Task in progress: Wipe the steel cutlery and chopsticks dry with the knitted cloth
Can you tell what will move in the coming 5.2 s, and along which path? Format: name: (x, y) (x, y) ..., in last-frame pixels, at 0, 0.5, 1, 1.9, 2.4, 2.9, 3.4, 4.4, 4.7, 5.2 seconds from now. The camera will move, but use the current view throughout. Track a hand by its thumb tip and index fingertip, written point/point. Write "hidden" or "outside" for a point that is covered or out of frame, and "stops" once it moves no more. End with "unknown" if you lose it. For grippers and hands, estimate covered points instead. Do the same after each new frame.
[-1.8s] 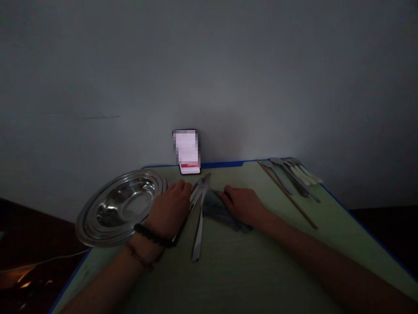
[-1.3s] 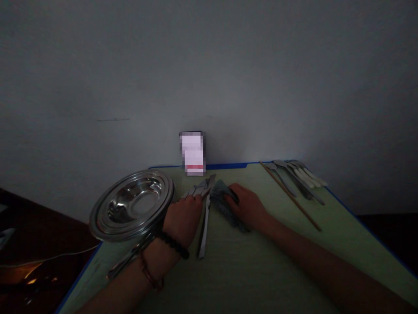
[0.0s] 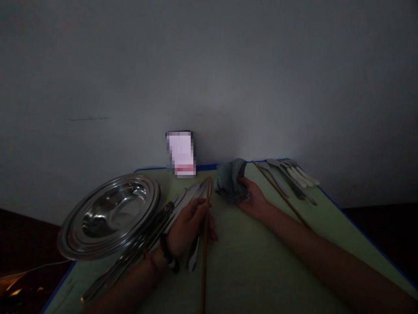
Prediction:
grey-green knitted cloth: (231, 181) (227, 181) (222, 188) (231, 176) (233, 173) (234, 182) (245, 188) (244, 188) (235, 191) (224, 198)
long wooden chopstick: (205, 244) (208, 243) (202, 249) (218, 211) (220, 210) (225, 210) (225, 217) (235, 208) (232, 196) (229, 191)
left hand: (210, 204)/(210, 207) (217, 209)/(216, 213) (219, 209)/(218, 218) (221, 217)/(220, 228) (220, 215)/(222, 228) (222, 218)/(226, 231) (224, 225)/(227, 235) (232, 240)/(224, 236) (225, 220)/(221, 229) (224, 220)/(221, 232)
right hand: (234, 178)/(225, 179) (238, 175)/(227, 183) (226, 182)/(221, 181) (238, 175)/(238, 169) (249, 168)/(241, 164) (244, 172)/(241, 172) (243, 170)/(246, 175) (242, 176)/(241, 180) (240, 173)/(235, 178) (226, 183)/(224, 183)

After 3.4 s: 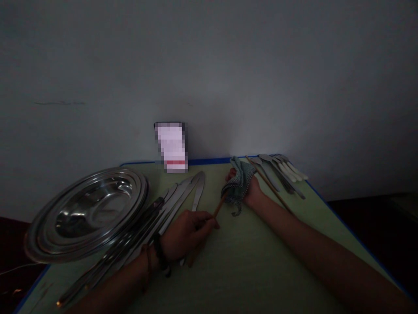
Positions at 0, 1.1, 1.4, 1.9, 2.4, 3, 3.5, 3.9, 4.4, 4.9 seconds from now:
grey-green knitted cloth: (238, 183) (236, 183) (227, 186) (216, 193) (213, 202) (212, 196) (212, 199) (215, 191) (219, 186) (220, 188)
long wooden chopstick: (217, 212) (226, 203) (224, 191) (221, 186) (217, 187) (216, 187) (216, 188) (218, 196) (220, 195) (221, 207)
left hand: (215, 221)/(218, 230) (223, 235)/(215, 231) (216, 215)/(213, 224) (215, 215)/(212, 227) (220, 234)/(211, 241) (217, 225)/(212, 229) (217, 228)/(209, 238) (215, 232)/(205, 246) (215, 230)/(219, 218) (220, 233)/(215, 245)
right hand: (236, 165)/(239, 170) (234, 171)/(234, 175) (232, 168)/(227, 173) (218, 178)/(216, 178) (209, 188)/(208, 190) (208, 207)/(204, 187) (209, 219)/(202, 194) (215, 179)/(212, 181) (219, 174)/(216, 177) unknown

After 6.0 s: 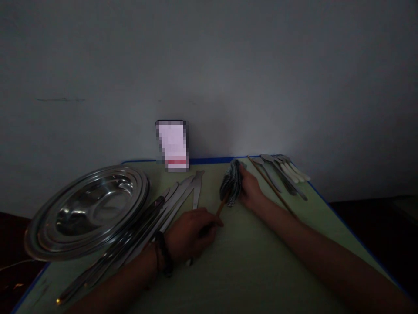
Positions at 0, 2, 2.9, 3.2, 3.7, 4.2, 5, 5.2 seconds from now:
grey-green knitted cloth: (231, 183) hidden hidden hidden hidden hidden (222, 190) (216, 196)
long wooden chopstick: (219, 212) (229, 214) (228, 215) (228, 214) (229, 211) (228, 204) (223, 190) (220, 188)
left hand: (213, 229)/(221, 228) (230, 278)/(232, 228) (230, 279)/(236, 227) (230, 281)/(235, 227) (231, 274)/(233, 226) (228, 257)/(217, 237) (226, 237)/(211, 236) (224, 232)/(209, 233)

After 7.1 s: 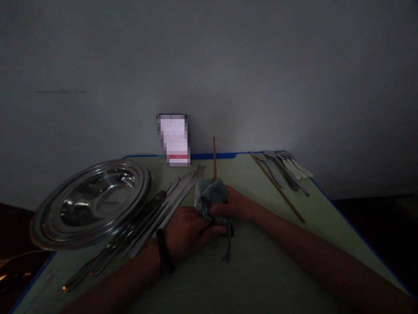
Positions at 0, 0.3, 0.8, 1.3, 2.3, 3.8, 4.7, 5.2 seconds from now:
grey-green knitted cloth: (212, 200) (213, 201) (212, 201) (216, 195) (219, 187) (228, 175) (220, 184) (223, 181)
long wooden chopstick: (215, 185) (215, 185) (214, 185) (218, 191) (220, 192) (217, 213) (208, 235) (209, 228)
left hand: (225, 230)/(210, 233) (225, 232)/(211, 232) (221, 227)/(210, 237) (217, 230)/(203, 245) (212, 217)/(209, 224) (211, 229)/(207, 234) (218, 219)/(209, 227) (215, 216)/(213, 224)
right hand: (209, 212)/(203, 201) (210, 221)/(204, 203) (208, 218)/(204, 205) (216, 176)/(214, 180) (223, 167)/(221, 171) (236, 157)/(233, 160) (223, 170)/(220, 168) (229, 168)/(227, 165)

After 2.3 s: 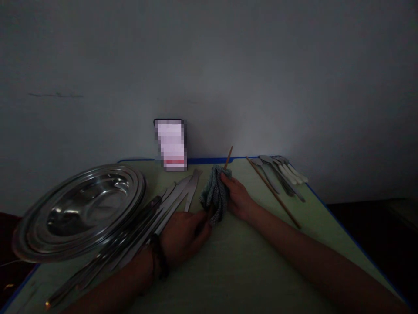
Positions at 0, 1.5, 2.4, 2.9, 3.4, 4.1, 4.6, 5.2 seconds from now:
grey-green knitted cloth: (215, 194) (225, 181) (216, 190) (220, 187) (220, 184) (215, 192) (233, 178) (228, 181)
long wooden chopstick: (216, 198) (212, 220) (204, 243) (204, 236) (201, 235) (203, 227) (221, 215) (221, 208)
left hand: (207, 225)/(204, 232) (206, 237)/(202, 242) (214, 227)/(204, 235) (211, 223)/(208, 232) (211, 228)/(203, 235) (209, 222)/(205, 231) (212, 247)/(208, 243) (222, 249)/(210, 235)
right hand: (220, 173)/(217, 176) (233, 163)/(229, 166) (220, 175)/(217, 173) (225, 174)/(223, 170) (231, 164)/(225, 168) (222, 170)/(217, 175) (241, 162)/(236, 163) (237, 160)/(232, 165)

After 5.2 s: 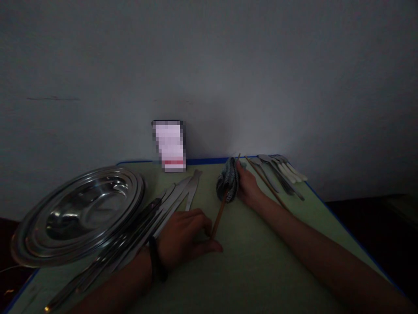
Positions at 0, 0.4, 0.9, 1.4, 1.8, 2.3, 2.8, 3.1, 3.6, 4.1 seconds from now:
grey-green knitted cloth: (228, 181) (220, 188) (209, 198) (212, 195) (214, 195) (216, 191) (214, 193) (231, 179) (248, 168) (285, 148)
long wooden chopstick: (221, 208) (219, 193) (221, 175) (218, 190) (217, 193) (219, 197) (216, 194) (218, 214) (224, 203) (218, 194)
left hand: (223, 248)/(210, 235) (218, 230)/(201, 233) (209, 213)/(199, 229) (214, 224)/(203, 237) (216, 227)/(208, 237) (213, 223)/(204, 237) (208, 226)/(205, 230) (206, 243)/(201, 247) (210, 233)/(201, 243) (209, 226)/(196, 247)

